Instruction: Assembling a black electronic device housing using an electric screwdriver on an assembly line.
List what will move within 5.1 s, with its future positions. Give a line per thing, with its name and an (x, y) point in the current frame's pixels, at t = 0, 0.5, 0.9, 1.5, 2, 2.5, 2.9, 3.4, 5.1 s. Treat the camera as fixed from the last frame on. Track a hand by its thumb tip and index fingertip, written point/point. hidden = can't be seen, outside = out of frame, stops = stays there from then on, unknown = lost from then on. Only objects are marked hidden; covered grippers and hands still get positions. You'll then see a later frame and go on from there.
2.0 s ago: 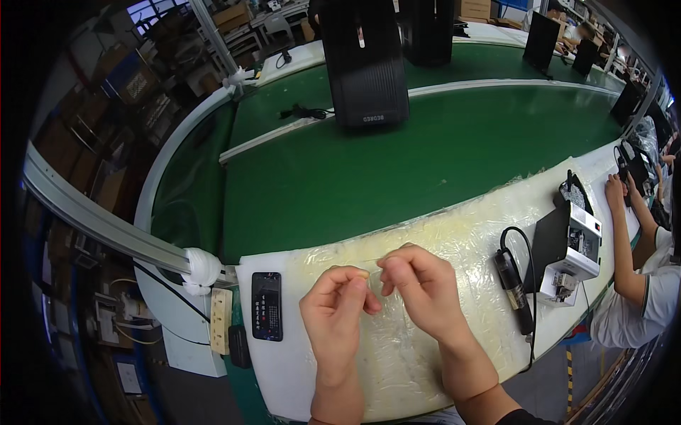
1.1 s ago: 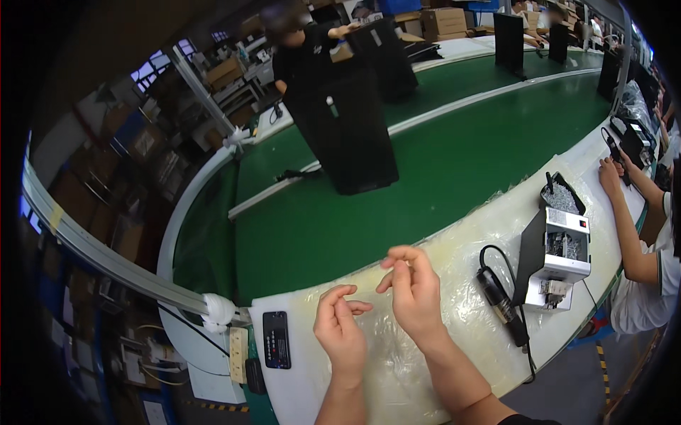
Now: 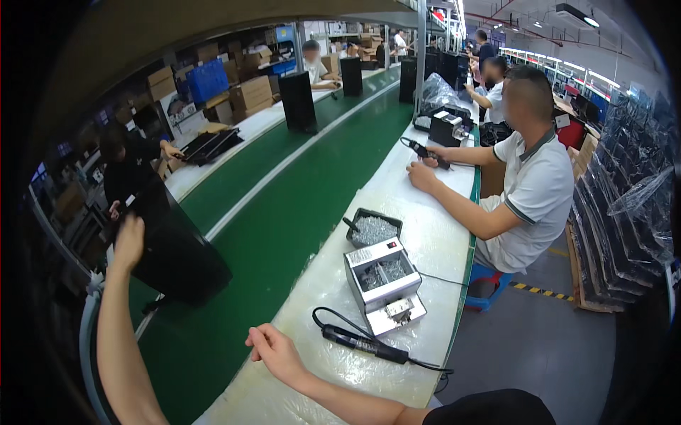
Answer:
black device housing with power cord: (176, 246) (170, 265) (202, 317) outside outside outside outside outside outside
black corded electric screwdriver: (364, 344) (364, 344) (364, 344) (364, 344) (353, 342) (398, 355) (463, 277) (420, 295) (231, 417)
left hand: (133, 219)/(127, 211) (171, 259)/(154, 238) (181, 286)/(187, 310) outside outside outside outside (326, 419)/(299, 398) (327, 415)/(303, 402)
right hand: (253, 333)/(249, 335) (266, 329)/(263, 332) (282, 312)/(278, 312) (253, 392)/(245, 395) (343, 344)/(341, 326) (373, 346)/(382, 325) (456, 253)/(482, 232) (403, 287)/(411, 269) outside/(197, 349)

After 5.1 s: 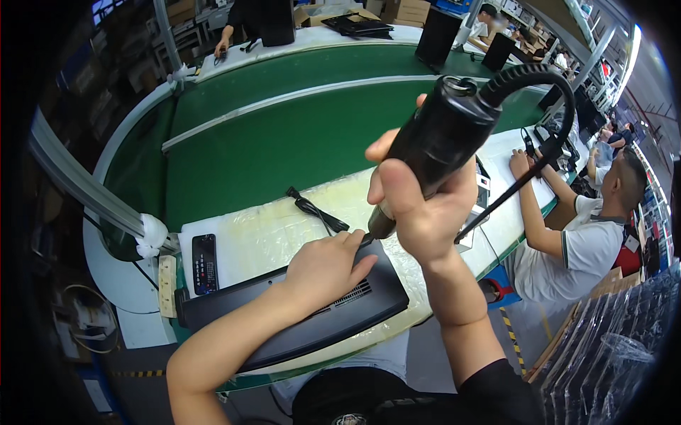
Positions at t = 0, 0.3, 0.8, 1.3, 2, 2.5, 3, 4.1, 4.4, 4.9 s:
black device housing with power cord: (298, 308) (307, 306) (301, 307) (285, 321) (283, 323) (280, 321) (299, 304) (389, 259) stops
black corded electric screwdriver: (426, 154) (519, 206) (508, 216) (272, 219) (236, 235) (204, 219) (535, 211) (579, 57) (548, 29) (544, 10)
left hand: (373, 260)/(358, 239) (369, 259)/(357, 235) (283, 292)/(272, 266) (271, 299)/(256, 282) (274, 301)/(256, 286) (269, 296)/(256, 282) (181, 292)/(196, 312) (447, 202)/(407, 160) stops
right hand: (390, 170)/(435, 99) (516, 185)/(531, 180) (507, 195)/(518, 190) (196, 267)/(250, 82) (183, 286)/(208, 144) (189, 245)/(205, 145) (534, 187)/(545, 189) unknown

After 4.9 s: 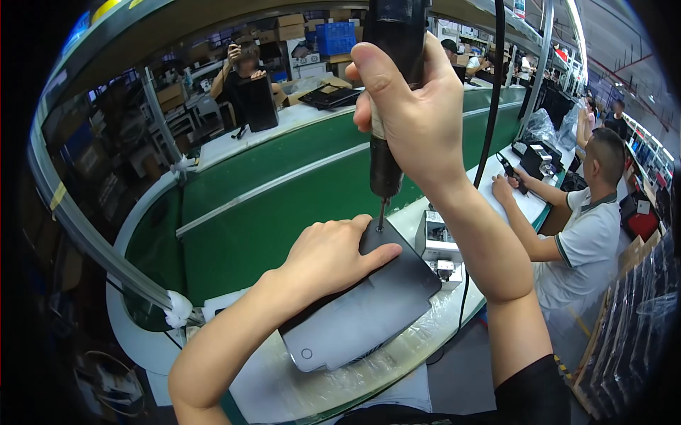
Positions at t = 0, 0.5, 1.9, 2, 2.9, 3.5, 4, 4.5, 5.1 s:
black device housing with power cord: (359, 301) (351, 295) (353, 299) (352, 298) (351, 296) (350, 291) (345, 296) (339, 313) (337, 325)
black corded electric screwdriver: (390, 96) (508, 220) (360, 181) (350, 182) (317, 185) (473, 239) (396, 269) (277, 278) (268, 270)
left hand: (393, 251)/(361, 228) (257, 283)/(275, 272) (348, 280)/(331, 270) (348, 279)/(329, 268) (347, 281)/(327, 266) (304, 335)/(291, 321) (311, 333)/(301, 322) stops
right hand: (354, 51)/(373, 50) (510, 190)/(516, 189) (340, 165)/(357, 156) (329, 168)/(347, 158) (291, 187)/(314, 156) (464, 227)/(484, 217) (425, 257)/(437, 168) (256, 282)/(286, 203) (242, 294)/(279, 209)

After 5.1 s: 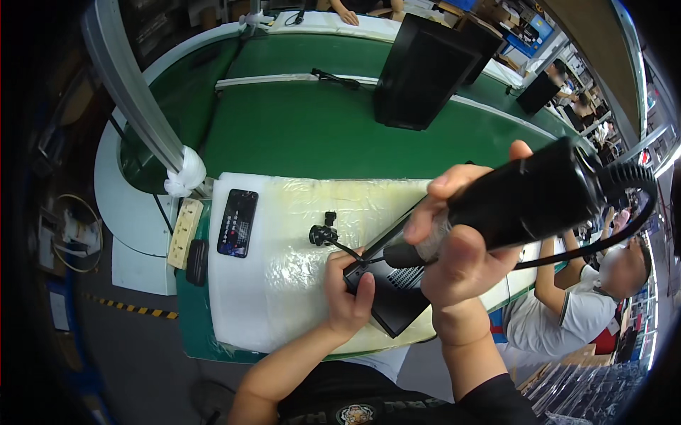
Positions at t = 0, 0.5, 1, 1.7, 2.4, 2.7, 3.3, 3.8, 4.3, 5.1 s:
black device housing with power cord: (402, 276) (440, 274) (464, 254) (437, 255) (393, 293) (389, 297) (421, 240) (400, 177) (434, 106) (439, 79)
black corded electric screwdriver: (490, 210) (518, 194) (552, 264) (558, 254) (467, 239) (448, 250) (542, 274) (458, 283) (427, 287) (440, 269)
left hand: (371, 276)/(358, 256) (364, 272)/(352, 250) (349, 278)/(335, 252) (365, 281)/(348, 256) (370, 284)/(353, 258) (369, 280)/(354, 257) (297, 225)/(327, 233) (289, 211)/(303, 187) (345, 43)/(337, 47) (332, 220)/(340, 220)
right hand: (471, 241)/(509, 133) (433, 195)/(494, 136) (552, 249)/(565, 252) (606, 271)/(608, 195) (441, 290)/(485, 142) (416, 302)/(471, 146) (573, 267)/(571, 238) (462, 263)/(454, 260) (423, 268)/(407, 260) (426, 226)/(446, 212)

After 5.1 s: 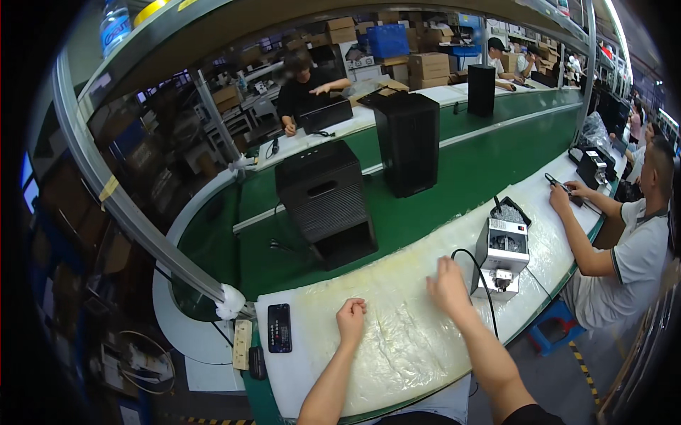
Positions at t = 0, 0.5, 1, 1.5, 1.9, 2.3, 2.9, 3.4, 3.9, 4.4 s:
right hand: (430, 279)/(442, 259) (356, 293)/(355, 292) (355, 288)/(351, 287) (355, 292)/(351, 292) (355, 292)/(350, 293) unknown

